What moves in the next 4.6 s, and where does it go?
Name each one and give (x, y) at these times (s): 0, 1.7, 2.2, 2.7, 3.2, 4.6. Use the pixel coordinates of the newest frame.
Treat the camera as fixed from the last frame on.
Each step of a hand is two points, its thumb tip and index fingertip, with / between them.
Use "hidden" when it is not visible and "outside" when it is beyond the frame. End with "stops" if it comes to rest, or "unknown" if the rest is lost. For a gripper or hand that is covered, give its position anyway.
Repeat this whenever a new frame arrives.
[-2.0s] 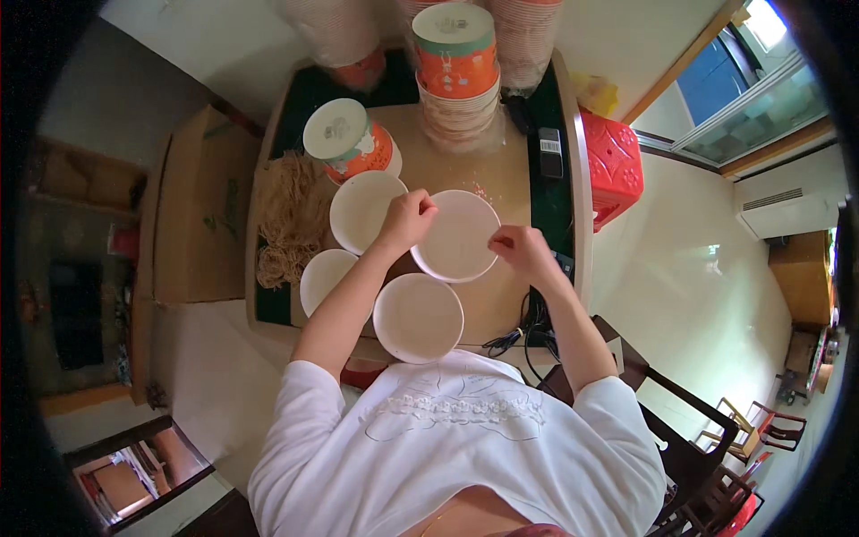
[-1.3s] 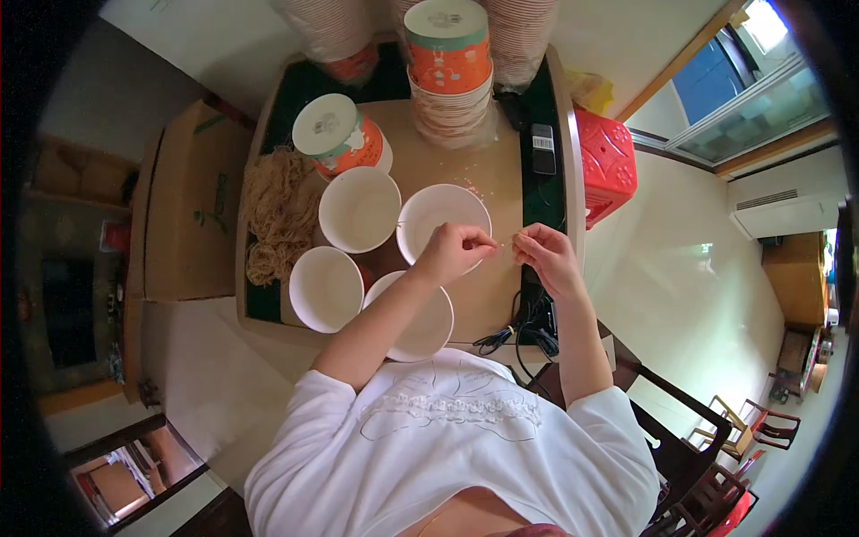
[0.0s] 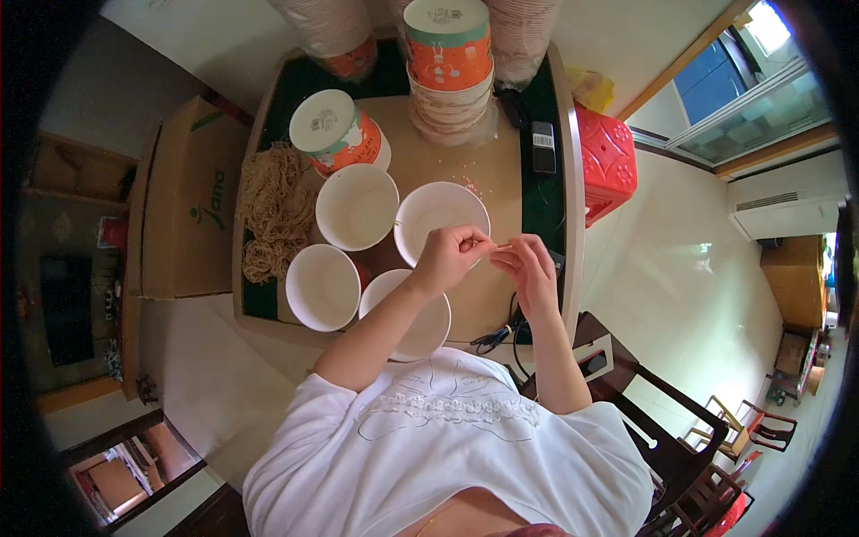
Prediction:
piece of tan twine: (499, 247) (495, 242) (499, 235) (504, 241) (502, 241) (480, 212)
left hand: (492, 247)/(488, 251) (489, 241)/(489, 243) (495, 227)/(489, 239) (490, 229)/(488, 220) (489, 230)/(490, 222) (479, 224)/(479, 220)
right hand: (514, 250)/(509, 245) (495, 250)/(498, 249) (499, 240)/(498, 240) (509, 225)/(507, 226) (506, 224)/(503, 224) (485, 208)/(484, 207)

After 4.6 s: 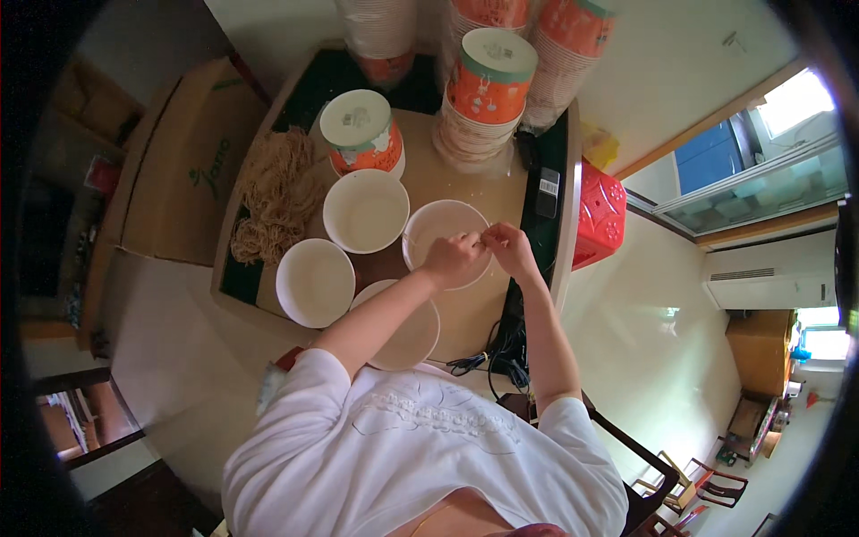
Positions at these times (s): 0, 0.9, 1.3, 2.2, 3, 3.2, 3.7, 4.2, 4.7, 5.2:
orange paper bucket with white inside: (447, 242) (447, 242) (447, 242) (447, 242) (447, 242) (447, 242) (447, 242) (450, 257) (455, 247) (480, 222)
piece of tan twine: (481, 240) (477, 243) (477, 243) (471, 239) (471, 238) (473, 240) (474, 237) (485, 239) (494, 234) (547, 205)
left hand: (478, 252)/(478, 248) (472, 242)/(472, 244) (473, 241)/(475, 245) (466, 234)/(465, 239) (463, 223)/(459, 232) (469, 231)/(463, 239) (470, 234)/(465, 239) (476, 238)/(470, 245) (490, 240)/(489, 244) (534, 205)/(536, 204)
right hand: (486, 238)/(485, 237) (482, 249)/(483, 242) (482, 245)/(483, 243) (479, 246)/(481, 243) (481, 246)/(484, 244) (481, 247)/(483, 245) (478, 247)/(481, 243) (495, 245)/(497, 245) (494, 239)/(501, 229) (531, 203)/(533, 196)

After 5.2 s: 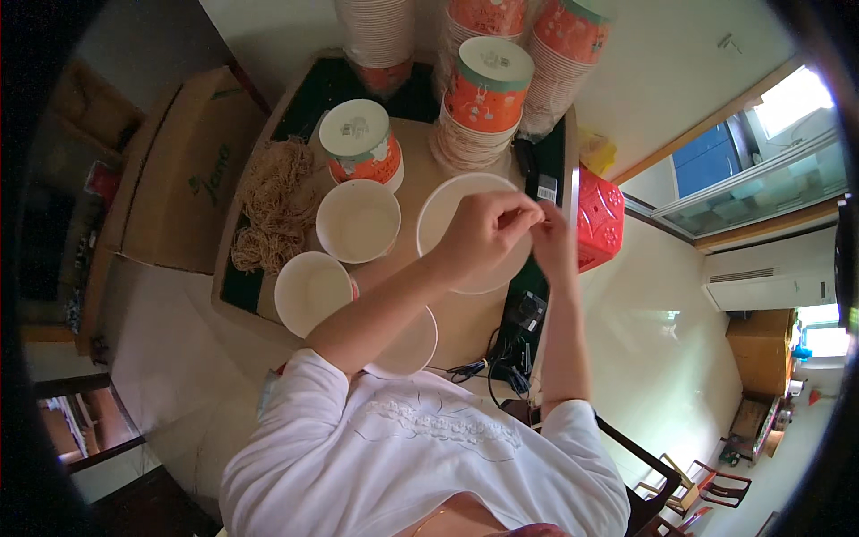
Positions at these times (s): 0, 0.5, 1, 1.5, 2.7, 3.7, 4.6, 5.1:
orange paper bucket with white inside: (474, 234) (547, 6) (502, 56) (494, 56) (480, 85) stops
orange paper bucket with white inside: (403, 341) (403, 341) (403, 341) (403, 341) (434, 297) (418, 300) stops
piece of tan twine: (540, 215) (562, 82) hidden hidden hidden hidden hidden hidden
piece of tan twine: hidden hidden hidden hidden hidden hidden (281, 246) (232, 248)
left hand: (527, 215)/(528, 215) (551, 95)/(547, 92) (514, 136)/(519, 124) (485, 218)/(491, 208) (283, 263)/(282, 263) (289, 240)/(289, 242) (278, 233)/(280, 238) (222, 213)/(224, 220)
right hand: (524, 212)/(526, 205) (567, 46)/(579, 36) (542, 74)/(545, 62) (507, 52)/(502, 24) (461, 277)/(458, 261) (478, 288)/(477, 274) (455, 293)/(452, 279) (427, 288)/(422, 273)

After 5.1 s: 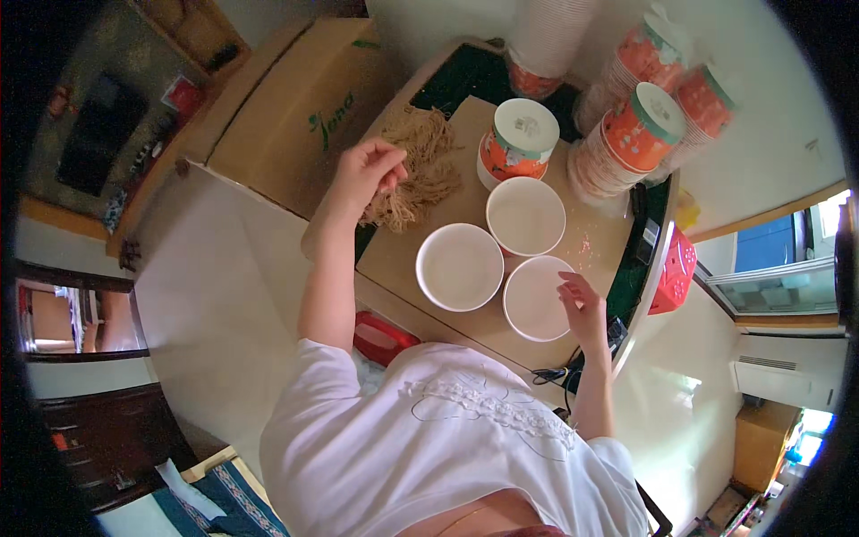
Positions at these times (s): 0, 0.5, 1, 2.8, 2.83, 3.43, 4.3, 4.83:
piece of tan twine: (397, 192) (428, 170) (535, 154) (567, 338) (566, 339) (628, 361) (575, 307) (570, 307)
left hand: (399, 153)/(397, 161) (451, 90)/(455, 87) (523, 124)/(536, 119) (563, 326)/(564, 323) (562, 329)/(563, 326) (560, 317)/(558, 315) (562, 326)/(561, 309) (544, 325)/(551, 309)
right hand: (564, 289)/(562, 275) (474, 216)/(484, 161) (528, 187)/(547, 144) (572, 356)/(575, 342) (570, 355)/(577, 335) (687, 360)/(687, 360) (573, 314)/(572, 314) (561, 316)/(562, 316)

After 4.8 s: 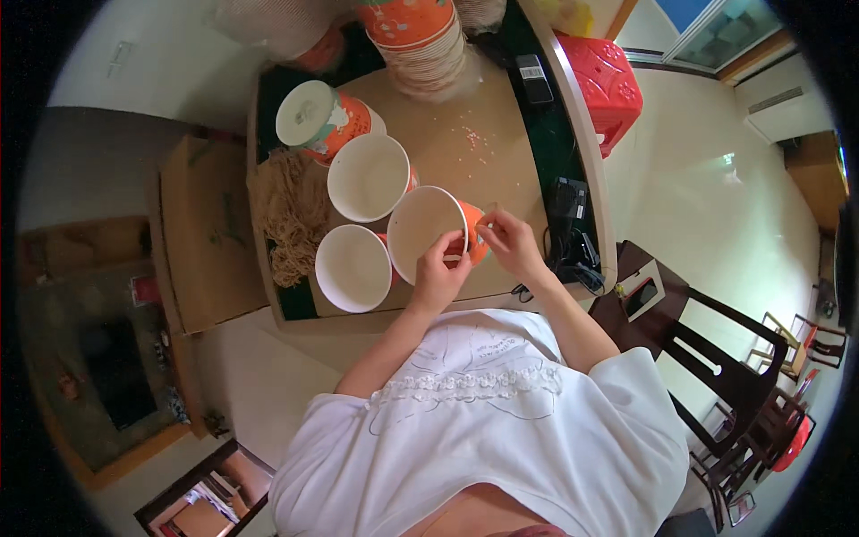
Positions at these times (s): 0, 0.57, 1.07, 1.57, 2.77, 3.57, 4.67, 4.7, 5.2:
orange paper bucket with white inside: (436, 235) (436, 233) (444, 229) (444, 221) (447, 219) (442, 216) (444, 225) (443, 225) (439, 221)
left hand: (467, 255)/(463, 235) (461, 254)/(452, 221) (459, 244)/(463, 227) (462, 254)/(469, 239) (466, 250)/(469, 237) (459, 239)/(458, 239) (453, 243)/(458, 236) (453, 243)/(458, 235) (470, 239)/(474, 235)
right hand: (482, 231)/(484, 229) (473, 237)/(473, 238) (474, 241)/(472, 239) (475, 253)/(472, 248) (476, 246)/(478, 245) (472, 242)/(475, 237) (468, 238)/(471, 230) (469, 237)/(472, 231) (487, 241)/(485, 235)

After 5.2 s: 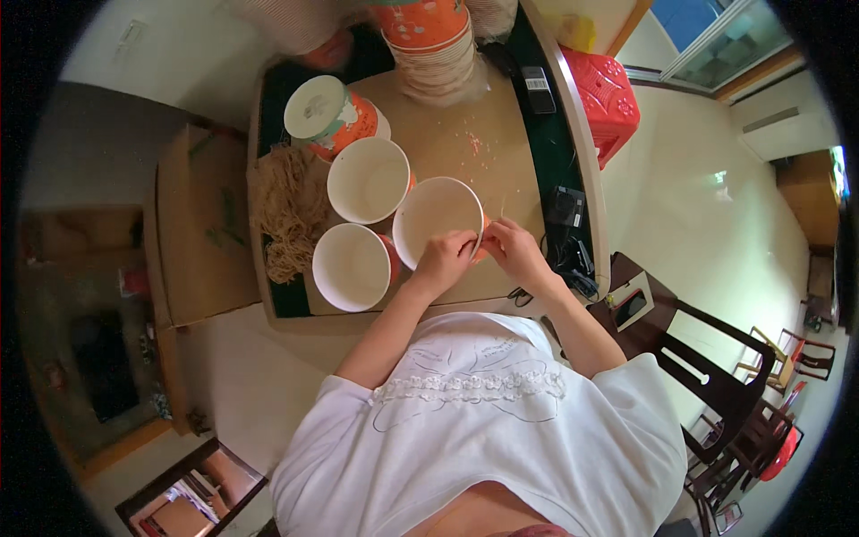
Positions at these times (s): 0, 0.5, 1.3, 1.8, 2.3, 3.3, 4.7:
orange paper bucket with white inside: (440, 223) (469, 233) (480, 223) (488, 219) (464, 232) stops
piece of tan twine: (494, 224) (507, 241) (501, 219) (522, 213) (520, 235) (485, 250) (503, 225)
left hand: (470, 242)/(475, 238) (471, 226)/(478, 225) (482, 209)/(487, 208) (501, 231)/(503, 205) (499, 232)/(496, 232) (495, 232)/(497, 242) (508, 262)/(506, 262)
right hand: (488, 244)/(485, 238) (514, 246)/(515, 229) (508, 218)/(509, 211) (531, 235)/(530, 221) (534, 240)/(531, 225) (483, 278)/(482, 277) (491, 202)/(493, 200)

